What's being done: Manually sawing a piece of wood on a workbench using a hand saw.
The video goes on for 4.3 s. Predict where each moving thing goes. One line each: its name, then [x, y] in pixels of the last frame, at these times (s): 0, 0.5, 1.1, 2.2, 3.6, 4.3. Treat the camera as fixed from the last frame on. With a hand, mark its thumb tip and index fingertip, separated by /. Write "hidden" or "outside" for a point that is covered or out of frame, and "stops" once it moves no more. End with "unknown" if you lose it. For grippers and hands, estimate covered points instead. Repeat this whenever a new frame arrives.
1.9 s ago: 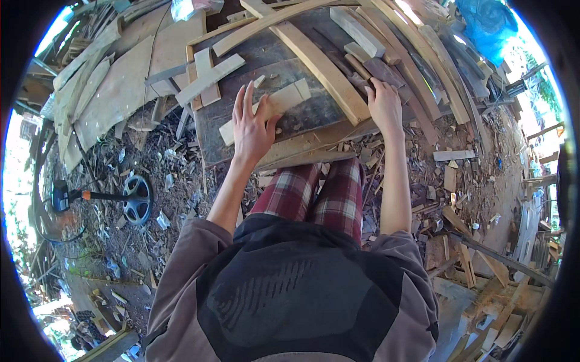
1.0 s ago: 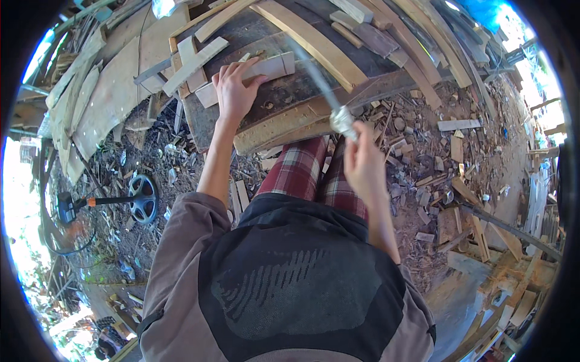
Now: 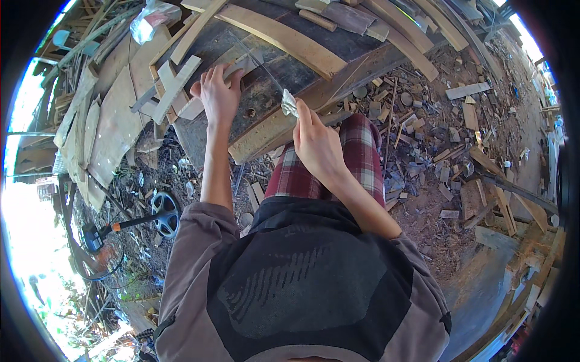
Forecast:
short flat wooden slat: [220, 83] [222, 82] [221, 83] [224, 80] [230, 86] [232, 86]
saw blade with cloth-wrapped handle: [277, 87] [276, 85] [270, 81] [271, 80] [279, 87] [291, 100]
left hand: [236, 72]/[230, 65] [237, 72]/[235, 64] [239, 71]/[235, 63] [245, 64]/[236, 47] [256, 70]/[240, 56] [259, 72]/[243, 59]
right hand: [296, 127]/[300, 103] [296, 132]/[300, 104] [289, 130]/[294, 101] [295, 124]/[293, 92] [301, 131]/[304, 117] [310, 143]/[313, 129]

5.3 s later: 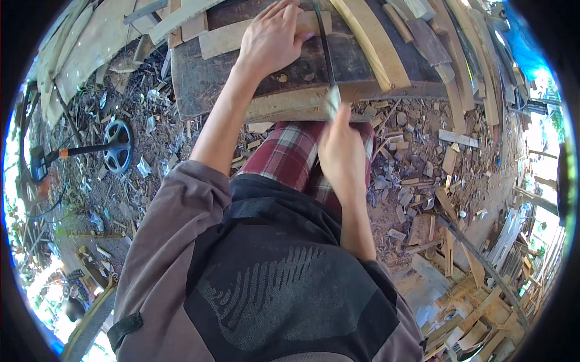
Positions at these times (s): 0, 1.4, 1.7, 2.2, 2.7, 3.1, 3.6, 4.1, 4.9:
short flat wooden slat: [266, 33] [267, 30] [256, 25] [268, 54] stops
saw blade with cloth-wrapped handle: [329, 71] [338, 89] [366, 77] [373, 92] [331, 91] [332, 90] [328, 95] [327, 94] [327, 87]
left hand: [302, 30]/[290, 6] [303, 29]/[299, 8] [302, 26]/outside [304, 54]/[304, 22] [302, 56]/[292, 30] [300, 55]/[293, 30] [297, 55]/[290, 30] [299, 54]/[292, 31] [305, 54]/[297, 32]
right hand: [329, 127]/[337, 116] [344, 149]/[353, 142] [384, 144]/[391, 135] [377, 154]/[382, 145] [339, 148]/[346, 131] [337, 143]/[345, 131] [335, 154]/[341, 142] [334, 152]/[339, 141] [335, 144]/[340, 131]

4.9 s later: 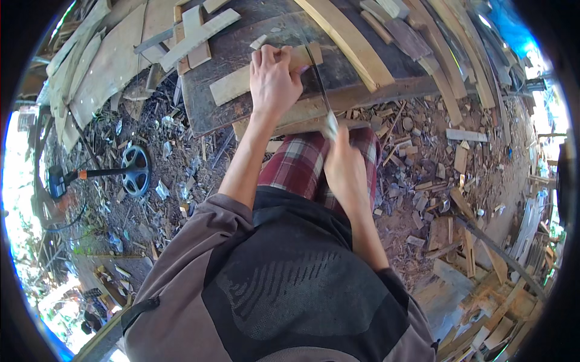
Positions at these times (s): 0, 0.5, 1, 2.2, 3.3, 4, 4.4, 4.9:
short flat wooden slat: [266, 73] [272, 73] [268, 72] [268, 62] [258, 40] [238, 37] [242, 36] [257, 54]
saw blade with cloth-wrapped handle: [324, 96] [332, 104] [330, 97] [323, 69] [349, 51] [354, 54] [341, 59] [335, 60]
left hand: [300, 68]/[291, 50] [300, 68]/[292, 48] [301, 65]/[291, 47] [299, 58]/[295, 42] [280, 26]/[275, 19] [273, 23]/[266, 10] [278, 23]/[272, 6] [271, 38]/[268, 31]
right hand: [337, 149]/[341, 136] [341, 155]/[345, 146] [337, 145]/[342, 132] [330, 114]/[337, 113] [351, 110]/[355, 103] [353, 128]/[358, 113] [344, 132]/[347, 118] [344, 129]/[348, 117]

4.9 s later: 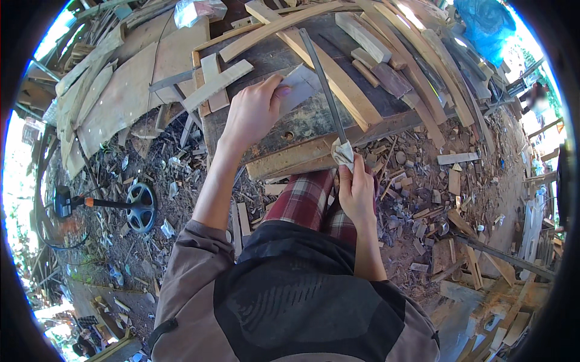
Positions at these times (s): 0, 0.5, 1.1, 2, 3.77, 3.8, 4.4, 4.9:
short flat wooden slat: [272, 104] [278, 107] [275, 109] [267, 109] [254, 107] [258, 107] [266, 107] [269, 100]
saw blade with cloth-wrapped handle: [333, 108] [333, 111] [331, 119] [314, 112] [301, 121] [305, 122] [328, 95] [343, 111]
left hand: [283, 91]/[280, 84] [303, 106]/[284, 78] [295, 111]/[296, 91] [285, 103]/[282, 92] [271, 101]/[264, 95] [274, 100]/[267, 94] [279, 104]/[286, 92] [289, 99]/[299, 80]
right hand: [343, 164]/[345, 154] [342, 164]/[345, 155] [342, 165]/[346, 158] [325, 149]/[328, 145] [311, 153]/[314, 149] [312, 152]/[316, 148] [341, 125]/[345, 129] [348, 156]/[348, 153]

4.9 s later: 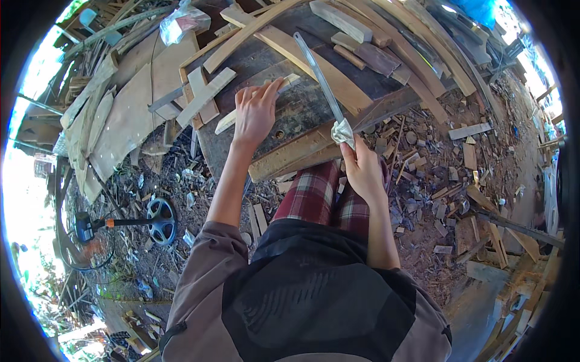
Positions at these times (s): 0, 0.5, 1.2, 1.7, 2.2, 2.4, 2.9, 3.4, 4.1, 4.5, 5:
short flat wooden slat: [256, 102] [262, 109] [256, 115] [257, 117] [262, 119] [265, 121] [265, 121] [264, 120] [258, 116] [257, 113] [253, 109]
saw blade with cloth-wrapped handle: [331, 100] [324, 108] [314, 116] [310, 113] [308, 114] [308, 115] [317, 133] [306, 115] [304, 102] [299, 93] [304, 102]
left hand: [276, 97]/[281, 77] [292, 105]/[280, 79] [281, 108]/[282, 95] [285, 106]/[287, 96] [289, 110]/[288, 99] [288, 111]/[285, 98] [293, 106]/[273, 83] [289, 111]/[283, 93] [290, 103]/[286, 99] [284, 101]/[283, 95] [281, 92]/[278, 90]
right hand: [344, 146]/[344, 142] [337, 149]/[334, 145] [329, 157]/[334, 157] [321, 154]/[328, 153] [319, 150]/[326, 150] [319, 149]/[327, 150] [328, 169]/[335, 169] [321, 147]/[329, 150] [316, 135]/[325, 138] [311, 124]/[319, 127] [318, 137]/[327, 141]

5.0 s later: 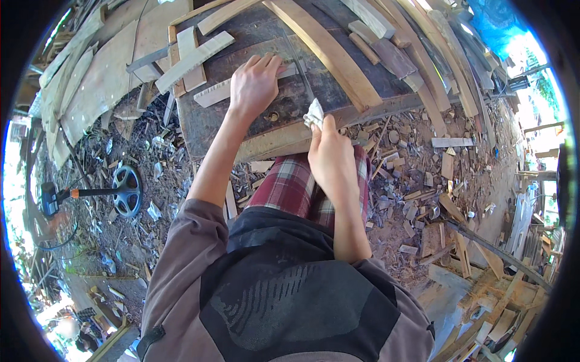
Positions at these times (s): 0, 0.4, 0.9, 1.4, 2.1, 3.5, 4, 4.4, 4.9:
short flat wooden slat: [246, 83] [249, 84] [248, 87] [247, 82] [249, 79] [254, 76] [252, 95] [248, 101] [247, 103]
saw blade with cloth-wrapped handle: [307, 86] [308, 81] [304, 79] [308, 85] [300, 70] [346, 94] [328, 99] [319, 104] [314, 105]
left hand: [280, 69]/[278, 67] [281, 73]/[280, 69] [285, 74]/[284, 71] [283, 66]/[279, 64] [284, 64]/[278, 63] [288, 56]/[286, 46] [288, 71]/[288, 59] [287, 77]/[285, 69] [287, 82]/[287, 73]
right hand: [316, 128]/[324, 133] [317, 122]/[325, 128] [311, 118]/[319, 125] [314, 127]/[321, 129] [309, 110]/[316, 112] [344, 156]/[348, 148] [334, 154]/[339, 145] [329, 154]/[333, 146] [323, 154]/[329, 153]

